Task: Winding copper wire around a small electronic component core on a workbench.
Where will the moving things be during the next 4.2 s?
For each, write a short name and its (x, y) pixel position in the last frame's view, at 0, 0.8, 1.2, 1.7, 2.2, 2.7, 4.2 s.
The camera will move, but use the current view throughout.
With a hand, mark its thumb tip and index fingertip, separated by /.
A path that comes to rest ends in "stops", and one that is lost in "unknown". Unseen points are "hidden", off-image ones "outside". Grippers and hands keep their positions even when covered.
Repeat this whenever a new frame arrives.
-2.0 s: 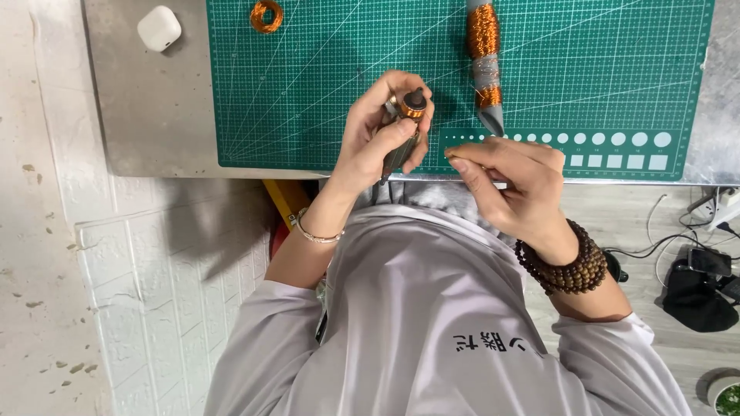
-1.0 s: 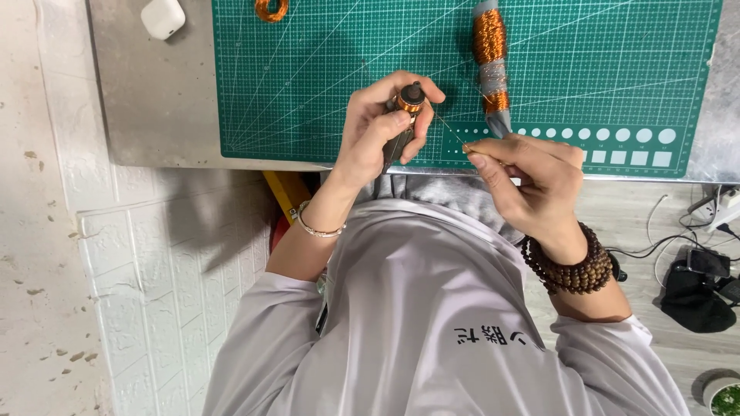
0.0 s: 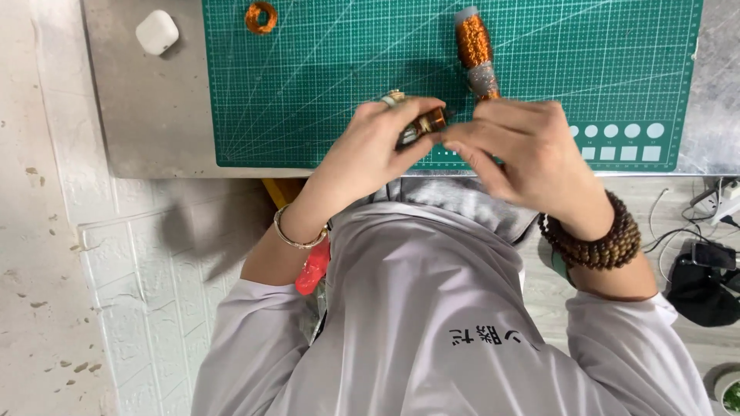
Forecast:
dark cylindrical core with copper winding: (416, 128) (433, 161) (438, 170) (438, 181) (441, 188) (436, 189) (428, 173)
left hand: (437, 138)/(443, 108) (447, 167)/(434, 151) (443, 171)/(455, 143) (441, 180)/(451, 165) (447, 189)/(467, 169) (448, 187)/(467, 175) (444, 181)/(460, 161)
right hand: (453, 134)/(441, 142) (453, 121)/(452, 122) (452, 130)/(456, 136) (451, 125)/(452, 133) (452, 135)/(453, 144) stops

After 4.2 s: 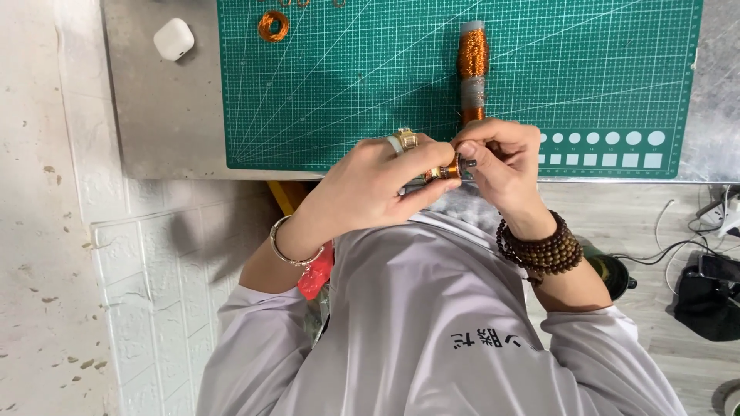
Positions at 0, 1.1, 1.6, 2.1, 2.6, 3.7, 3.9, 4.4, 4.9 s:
dark cylindrical core with copper winding: (432, 174) (405, 112) (421, 138) (430, 160) (441, 171) (433, 155) (442, 152) (449, 157) (420, 154)
left hand: (447, 182)/(463, 163) (418, 118)/(432, 86) (434, 146)/(445, 127) (446, 172)/(434, 151) (453, 175)/(445, 149) (440, 159)/(436, 141) (431, 144)/(443, 135) (432, 152)/(446, 145) (437, 155)/(437, 132)
right hand: (460, 142)/(456, 148) (446, 129)/(436, 133) (448, 125)/(444, 132) (450, 124)/(451, 131) (456, 136)/(453, 138) (487, 129)/(475, 108) (447, 163)/(455, 135) (457, 150)/(463, 154) (465, 131)/(438, 108)

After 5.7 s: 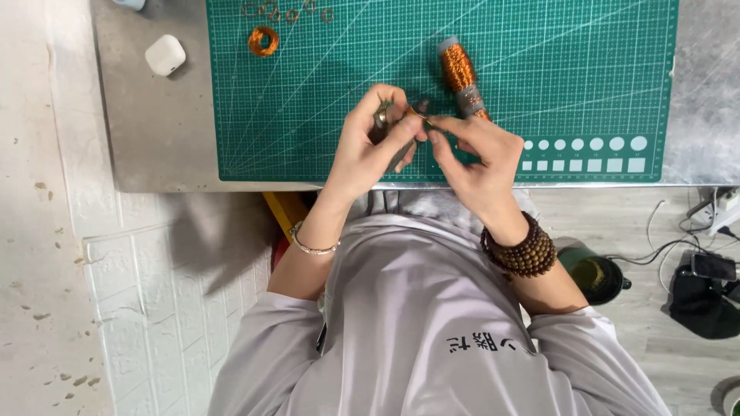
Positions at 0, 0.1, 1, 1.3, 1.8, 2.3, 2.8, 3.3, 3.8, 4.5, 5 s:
dark cylindrical core with copper winding: (405, 129) (407, 136) (412, 131) (411, 131) (412, 133) (411, 131) (406, 136) (401, 125) (405, 142) (415, 160) (416, 167)
grey spool of copper wire: (467, 92) (467, 92) (467, 92) (467, 92) (467, 92) (467, 92) (467, 92) (467, 92) (446, 103) stops
left hand: (418, 121)/(409, 112) (409, 117)/(411, 111) (415, 123)/(415, 110) (415, 126)/(411, 115) (414, 127)/(410, 118) (419, 129)/(413, 116) (413, 130)/(410, 114) (409, 124)/(405, 109) (422, 151)/(416, 128) (430, 168)/(422, 144) (433, 178)/(420, 158)
right hand: (431, 130)/(426, 122) (428, 128)/(426, 120) (433, 117)/(433, 117) (432, 121)/(428, 120) (434, 125)/(434, 122) (438, 125)/(437, 118) (442, 118)/(436, 109) (446, 128)/(439, 132) (438, 130)/(432, 137) (430, 139)/(435, 133) (430, 146)/(437, 142)

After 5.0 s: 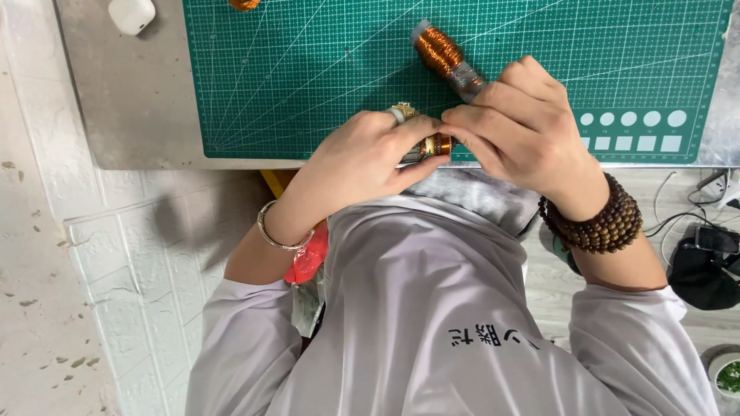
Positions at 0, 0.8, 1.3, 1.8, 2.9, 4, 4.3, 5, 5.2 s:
dark cylindrical core with copper winding: (424, 147) (434, 169) (430, 158) (439, 156) (446, 157) (417, 131) (422, 137) (435, 131) (433, 133)
left hand: (444, 160)/(429, 136) (445, 173)/(440, 146) (437, 162)/(433, 141) (429, 153)/(437, 136) (429, 155)/(443, 140) (417, 110)/(451, 89) (424, 113)/(452, 98) (434, 118)/(456, 91) (431, 121)/(451, 93)
right hand: (442, 125)/(451, 119) (451, 133)/(453, 133) (472, 137)/(468, 111) (448, 158)/(452, 140) (449, 142)/(455, 147) (447, 121)/(445, 112) (452, 127)/(453, 122) (459, 123)/(458, 107) (461, 124)/(459, 110)

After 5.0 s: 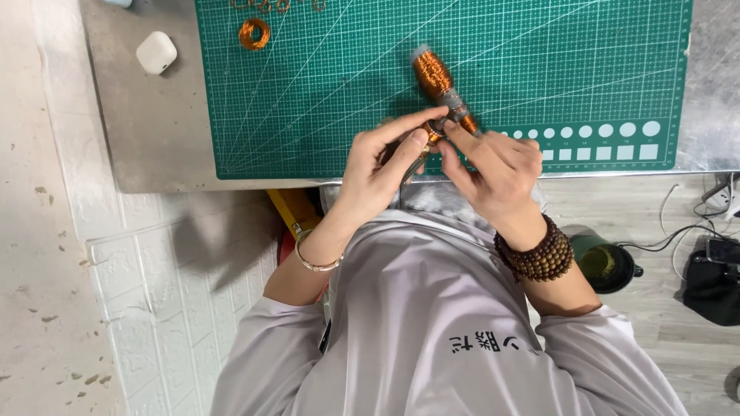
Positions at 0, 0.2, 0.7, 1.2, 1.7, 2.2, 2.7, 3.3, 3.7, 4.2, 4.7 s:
dark cylindrical core with copper winding: (423, 148) (422, 150) (408, 145) (394, 125) (410, 138) (413, 149) (412, 153) (402, 116) (410, 119) (420, 148) (423, 159)
grey spool of copper wire: (449, 97) (449, 97) (449, 97) (442, 100) (432, 119) (415, 152) stops
left hand: (421, 136)/(440, 112) (419, 139)/(436, 114) (408, 132)/(425, 103) (410, 135)/(415, 97) (422, 143)/(423, 119) (426, 160)/(422, 131) (421, 164)/(409, 144) (411, 130)/(405, 94) (422, 125)/(406, 103) (437, 157)/(412, 136) (424, 163)/(437, 134)
right hand: (445, 140)/(443, 126) (447, 140)/(444, 128) (441, 140)/(436, 135) (434, 128)/(430, 133) (434, 114)/(428, 123) (429, 123)/(433, 121) (431, 141)/(436, 136) (434, 150)/(448, 149) (429, 107)/(438, 103) (432, 102)/(435, 104) (435, 122)/(432, 125)

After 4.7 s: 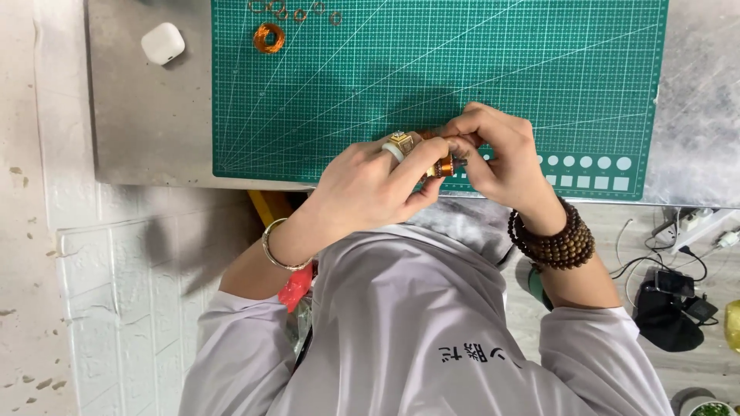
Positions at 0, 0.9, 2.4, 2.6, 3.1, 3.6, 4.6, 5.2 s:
dark cylindrical core with copper winding: (432, 170) (403, 132) (410, 138) (399, 132) (399, 112) (411, 131) (426, 165) (407, 143)
left hand: (432, 174)/(447, 147) (426, 142)/(425, 106) (429, 148)/(427, 111) (429, 145)/(422, 103) (417, 131)/(408, 87) (423, 137)/(415, 115) (439, 172)/(428, 141) (431, 154)/(427, 124)
right hand: (442, 137)/(439, 140) (444, 139)/(439, 147) (460, 130)/(443, 98) (435, 128)/(428, 126) (430, 127)/(422, 132) (427, 119)/(426, 124) (438, 126)/(439, 134) (441, 127)/(441, 138)

